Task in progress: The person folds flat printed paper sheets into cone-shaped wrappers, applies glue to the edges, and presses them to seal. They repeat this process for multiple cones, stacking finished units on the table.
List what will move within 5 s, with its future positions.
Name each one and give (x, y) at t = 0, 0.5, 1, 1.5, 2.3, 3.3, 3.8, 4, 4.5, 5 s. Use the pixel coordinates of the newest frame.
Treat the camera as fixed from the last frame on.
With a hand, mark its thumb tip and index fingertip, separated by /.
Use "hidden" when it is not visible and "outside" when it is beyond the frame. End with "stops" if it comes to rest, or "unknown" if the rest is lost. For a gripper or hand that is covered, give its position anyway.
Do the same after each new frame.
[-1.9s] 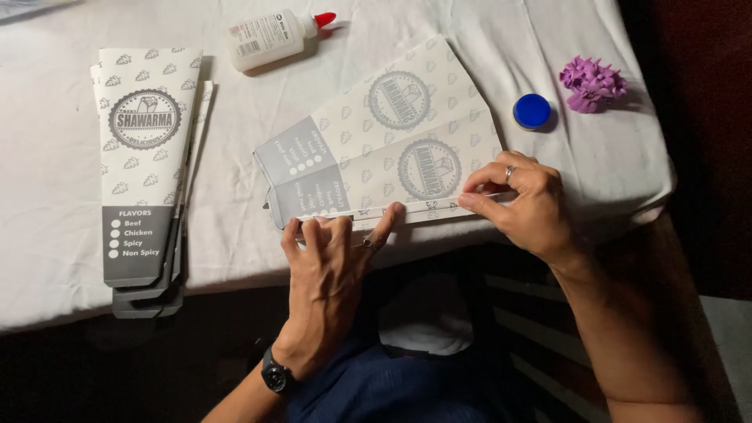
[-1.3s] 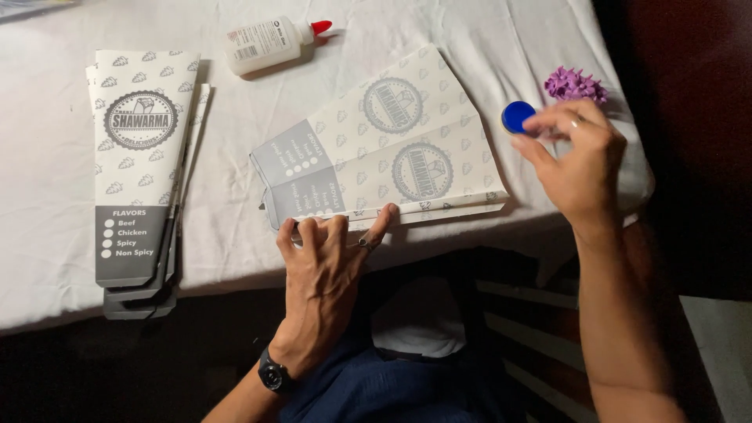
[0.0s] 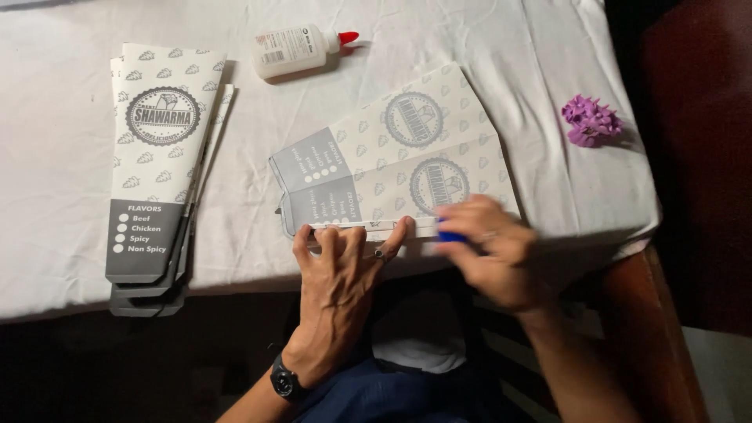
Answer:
small jar with blue lid: (450, 229) (446, 230) (358, 231) (361, 229) (342, 226) (247, 228) stops
printed shawarma paper wrapper: (397, 167) (400, 165) (390, 169) (402, 167) (397, 160) (398, 165) (396, 166) (482, 69) (393, 146) (403, 154)
left hand: (347, 248)/(410, 219) (367, 259)/(403, 218) (355, 253)/(343, 213) (405, 238)/(382, 217) (373, 224)/(370, 218) (305, 236)/(299, 242) (376, 250)/(368, 250) (385, 249)/(368, 244) (386, 234)/(366, 195) (410, 242)/(373, 199)
right hand: (429, 245)/(437, 228) (426, 246)/(432, 231) (346, 249)/(347, 213) (420, 246)/(418, 230) (417, 235)/(417, 225) (415, 225)/(421, 223) (415, 214)/(425, 219) (541, 128)/(534, 148) (391, 193)/(411, 206) (387, 86)/(389, 95)

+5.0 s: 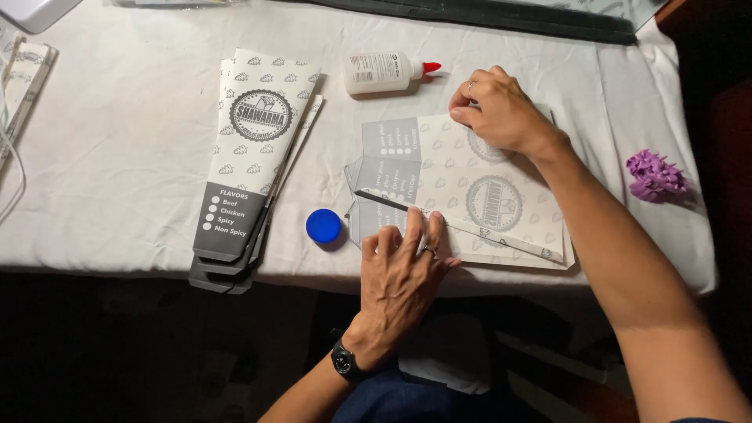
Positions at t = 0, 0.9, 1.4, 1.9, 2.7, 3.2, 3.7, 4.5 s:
printed shawarma paper wrapper: (464, 176) (458, 191) (465, 189) (472, 191) (469, 193) (469, 192) (465, 192) (476, 191)
left hand: (462, 259)/(435, 213) (411, 224)/(414, 216) (378, 201)/(388, 209) (380, 196)/(393, 204) (388, 206)/(391, 212) (408, 218)/(402, 223) (478, 284)/(480, 214) (440, 262)/(465, 238)
right hand: (455, 111)/(455, 120) (450, 217)/(453, 219) (478, 223)/(477, 222) (530, 241)/(526, 239) (532, 234)/(529, 234) (535, 245)/(528, 244) (499, 270)/(510, 241) (390, 179)/(389, 177)

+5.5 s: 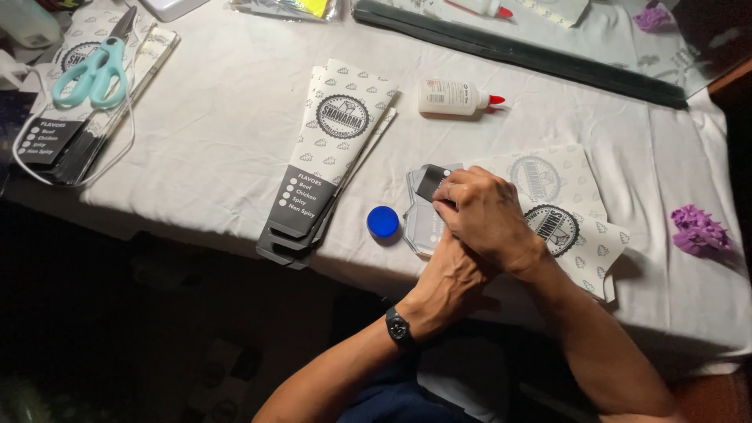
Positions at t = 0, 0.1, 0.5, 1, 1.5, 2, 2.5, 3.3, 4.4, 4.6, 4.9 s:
small jar with blue lid: (383, 222) (383, 222) (454, 198) (452, 178) (602, 219) (447, 179) (670, 257) (694, 259) (581, 210) (619, 225) (524, 200)
printed shawarma paper wrapper: (529, 223) (526, 226) (541, 218) (522, 224) (514, 217) (519, 235) (525, 220) (541, 223) (531, 222) stops
left hand: (490, 264)/(492, 237) (485, 286)/(495, 261) (485, 285)/(512, 255) (483, 306)/(516, 255) (488, 298)/(524, 241) (487, 310)/(520, 257) (497, 309)/(534, 244) (468, 243)/(476, 244) (521, 291)/(546, 257) (518, 284)/(547, 256) (504, 274)/(544, 257)
right hand: (436, 203)/(439, 202) (413, 205)/(414, 199) (439, 211)/(433, 187) (435, 197)/(437, 178) (592, 237)/(594, 219) (431, 194)/(434, 178) (648, 260)/(657, 252) (593, 288)/(592, 286) (561, 227)/(560, 210) (602, 247)/(603, 227) (511, 222)/(503, 207)

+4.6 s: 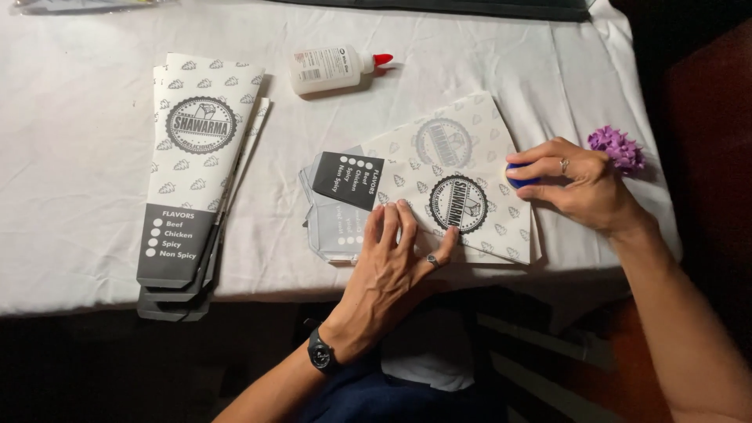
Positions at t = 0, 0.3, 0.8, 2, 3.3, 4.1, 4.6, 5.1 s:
small jar with blue lid: (522, 174) (417, 173) (472, 174) (598, 192) stops
printed shawarma paper wrapper: (425, 196) (425, 202) (424, 201) (191, 151) stops
printed shawarma paper wrapper: (416, 147) (416, 147) (416, 147) (416, 147) (421, 194) (425, 190) (427, 185) (424, 192)
left hand: (436, 260)/(456, 226) (420, 253)/(454, 227) (444, 288)/(458, 231) (230, 161)/(189, 165) (399, 264)/(399, 243) (407, 251)/(397, 249) (404, 238)/(399, 232) (336, 253)/(344, 236)
right hand: (516, 196)/(511, 176) (416, 195)/(404, 181) (462, 195)/(457, 176) (582, 198)/(583, 191) (480, 253)/(479, 249) (480, 242)/(489, 246) (424, 245)/(429, 238) (420, 242)/(425, 246)

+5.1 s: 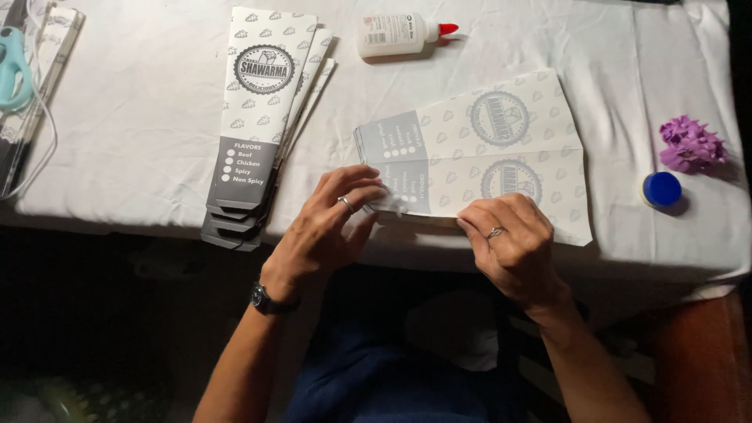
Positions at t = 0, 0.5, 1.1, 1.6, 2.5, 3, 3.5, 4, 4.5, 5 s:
left hand: (378, 212)/(388, 195) (382, 203)/(377, 210) (379, 204)/(374, 211) (379, 204)/(373, 211) (378, 201)/(375, 207) (382, 200)/(374, 204) (384, 194)/(375, 198) (383, 190)/(373, 198) (382, 190)/(360, 173) (366, 203)/(397, 199)
right hand: (460, 214)/(465, 218) (436, 223)/(441, 217) (407, 216)/(406, 218) (409, 215)/(406, 221) (464, 222)/(469, 223) (467, 210)/(476, 220) (466, 207)/(476, 210) (466, 206)/(475, 213) (468, 210)/(478, 212) (469, 212)/(478, 210)

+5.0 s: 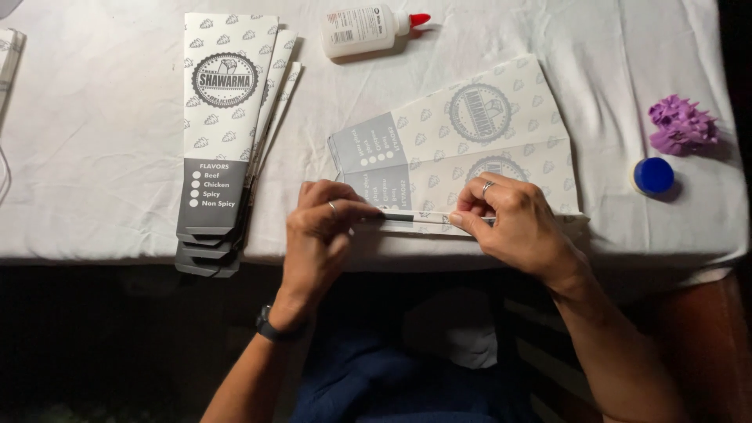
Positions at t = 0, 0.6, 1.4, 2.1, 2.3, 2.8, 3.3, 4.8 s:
small jar with blue lid: (652, 176) (652, 176) (652, 176) (652, 176) (652, 176) (652, 177) (497, 227) (497, 229)
left hand: (346, 218)/(378, 213) (385, 238)/(395, 217) (443, 300)/(454, 219) (433, 294)/(478, 220) (435, 294)/(478, 219) (430, 287)/(476, 220) (425, 276)/(475, 216) (392, 247)/(411, 223)
right hand: (455, 217)/(464, 215) (458, 216)/(474, 217) (494, 219)/(502, 221) (522, 223)/(530, 219) (519, 223)/(534, 216) (623, 198)/(645, 185) (487, 244)/(490, 225) (481, 250)/(483, 229)

